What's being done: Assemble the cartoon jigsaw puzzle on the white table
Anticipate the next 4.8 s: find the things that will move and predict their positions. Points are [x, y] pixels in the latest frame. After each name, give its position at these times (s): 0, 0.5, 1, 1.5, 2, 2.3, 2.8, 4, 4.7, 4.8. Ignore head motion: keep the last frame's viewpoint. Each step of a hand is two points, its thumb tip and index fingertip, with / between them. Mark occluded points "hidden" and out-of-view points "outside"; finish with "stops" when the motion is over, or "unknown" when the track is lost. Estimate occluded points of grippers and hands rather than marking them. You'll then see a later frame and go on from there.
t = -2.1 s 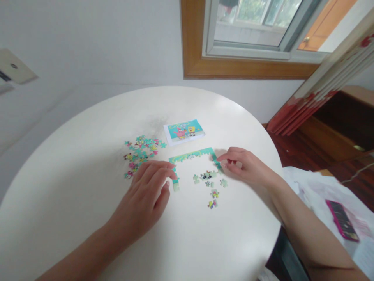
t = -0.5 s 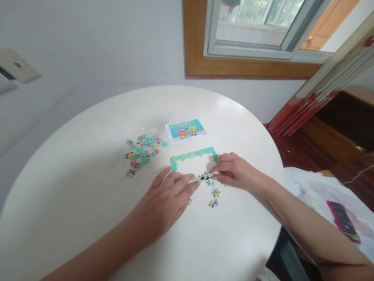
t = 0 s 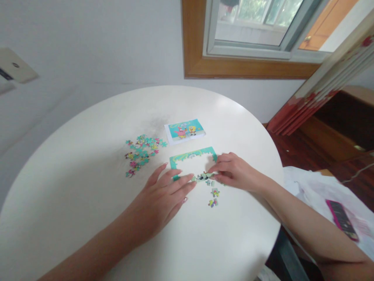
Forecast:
pale green puzzle piece: [196, 179] [196, 179] [193, 192] [201, 195] stops
left hand: [185, 196]/[198, 187] [187, 197]/[200, 185] [187, 217]/[200, 201] [189, 211]/[205, 205] [192, 202]/[206, 188] [191, 201]/[205, 186] [189, 198]/[201, 183] [184, 195]/[197, 182] [184, 196]/[193, 186] [185, 196]/[193, 187]
right hand: [213, 178]/[209, 176] [212, 178]/[208, 175] [213, 179]/[208, 175] [217, 171]/[211, 170] [227, 172]/[214, 173] [234, 163]/[220, 165] [232, 166]/[220, 165] [226, 169]/[217, 168] [201, 205]/[198, 190] [200, 204]/[199, 191]

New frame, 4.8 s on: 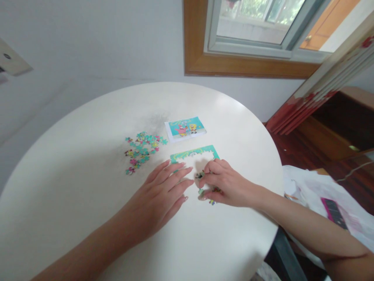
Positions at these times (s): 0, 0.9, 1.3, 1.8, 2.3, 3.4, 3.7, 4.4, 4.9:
pale green puzzle piece: [201, 193] [203, 194] [207, 193] [217, 164] [214, 167] [215, 169] stops
black and pale green puzzle section: [199, 175] [199, 175] [199, 175] [211, 171] stops
left hand: [186, 194]/[194, 184] [186, 196]/[195, 186] [186, 196]/[195, 186] [207, 197]/[212, 179] [209, 196]/[212, 178] stops
right hand: [202, 201]/[199, 189] [203, 206]/[202, 192] [206, 195]/[209, 191] [217, 165]/[218, 166] [214, 166]/[214, 168] [218, 172]/[212, 168] [215, 173]/[212, 168] [215, 173]/[212, 170] [218, 172]/[214, 169]

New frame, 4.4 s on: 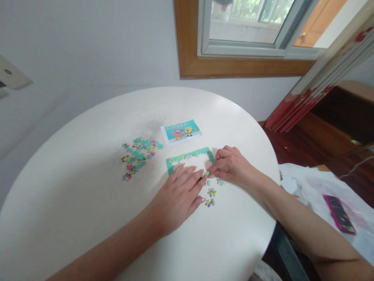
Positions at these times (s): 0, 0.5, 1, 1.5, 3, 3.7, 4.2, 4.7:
left hand: [205, 198]/[208, 180] [204, 196]/[208, 180] [203, 195]/[206, 180] [203, 197]/[206, 179] [203, 195]/[206, 180] [186, 182]/[192, 182] [191, 188]/[197, 182] [191, 188]/[199, 183]
right hand: [211, 176]/[208, 172] [214, 174]/[210, 171] [214, 177]/[209, 171] [214, 174]/[211, 169] [218, 170]/[214, 169] [207, 182]/[205, 173] [212, 178]/[209, 172] [212, 176]/[208, 173]

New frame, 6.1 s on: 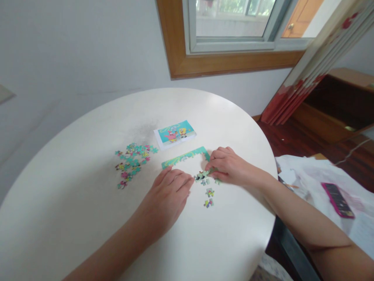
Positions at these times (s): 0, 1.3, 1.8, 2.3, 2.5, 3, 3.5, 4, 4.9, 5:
gray-blue and green puzzle piece: [206, 182] [206, 182] [206, 182] [206, 182] [203, 189] [206, 192] [200, 194] stops
left hand: [189, 191]/[197, 184] [186, 191]/[198, 184] [181, 186]/[191, 178] [177, 184]/[188, 177] [182, 190]/[196, 185] [193, 199]/[205, 192] [180, 190]/[191, 188] [175, 183]/[185, 181] [180, 189]/[191, 187] [181, 190]/[191, 187]
right hand: [210, 175]/[206, 173] [215, 176]/[210, 177] [216, 175]/[211, 176] [213, 183]/[209, 185] [212, 185]/[209, 188] [227, 180]/[220, 179] [224, 183]/[219, 182] [215, 197]/[208, 199] [218, 195]/[213, 199] [218, 195]/[212, 199]

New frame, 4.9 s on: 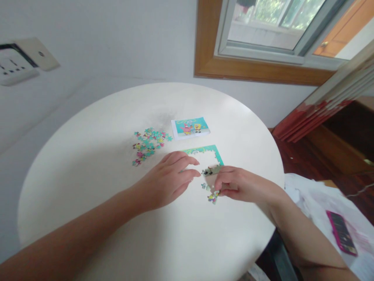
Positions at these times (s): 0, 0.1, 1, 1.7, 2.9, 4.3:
yellow and green puzzle piece: [215, 192] [215, 192] [206, 167] [197, 166] [198, 184] [196, 186]
yellow and purple puzzle piece: [212, 199] [212, 199] [212, 199] [212, 199] [212, 199] [205, 172]
left hand: [189, 177]/[199, 178] [189, 178]/[200, 178] [194, 175]/[200, 172] [191, 164]/[193, 167] [192, 182]/[193, 185] [194, 179]/[200, 177]
right hand: [222, 192]/[217, 194] [222, 192]/[217, 194] [209, 166]/[212, 167] [202, 164]/[202, 172] [221, 193]/[212, 198] [209, 171]/[209, 173]

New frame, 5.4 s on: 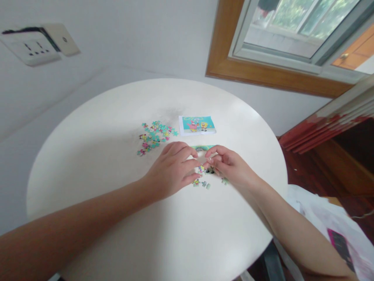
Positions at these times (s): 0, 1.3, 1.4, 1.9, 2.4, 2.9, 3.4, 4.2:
gray-blue and green puzzle piece: [206, 185] [206, 185] [206, 185] [206, 185] [206, 186] [209, 186] [206, 168] [204, 170]
yellow and purple puzzle piece: [202, 168] [201, 168] [201, 167] [197, 172] [196, 175] [197, 184] [198, 188] [199, 187]
left hand: [199, 174]/[199, 166] [199, 172]/[199, 168] [199, 170]/[199, 166] [194, 174]/[194, 171] [193, 178]/[194, 174] [195, 189]/[196, 181] [196, 185]/[194, 178] [195, 179]/[200, 176]
right hand: [208, 161]/[207, 158] [219, 158]/[212, 156] [218, 158]/[212, 156] [215, 184]/[208, 181] [211, 188]/[206, 186] [211, 188]/[212, 186] [207, 168]/[206, 170] [214, 171]/[208, 171]

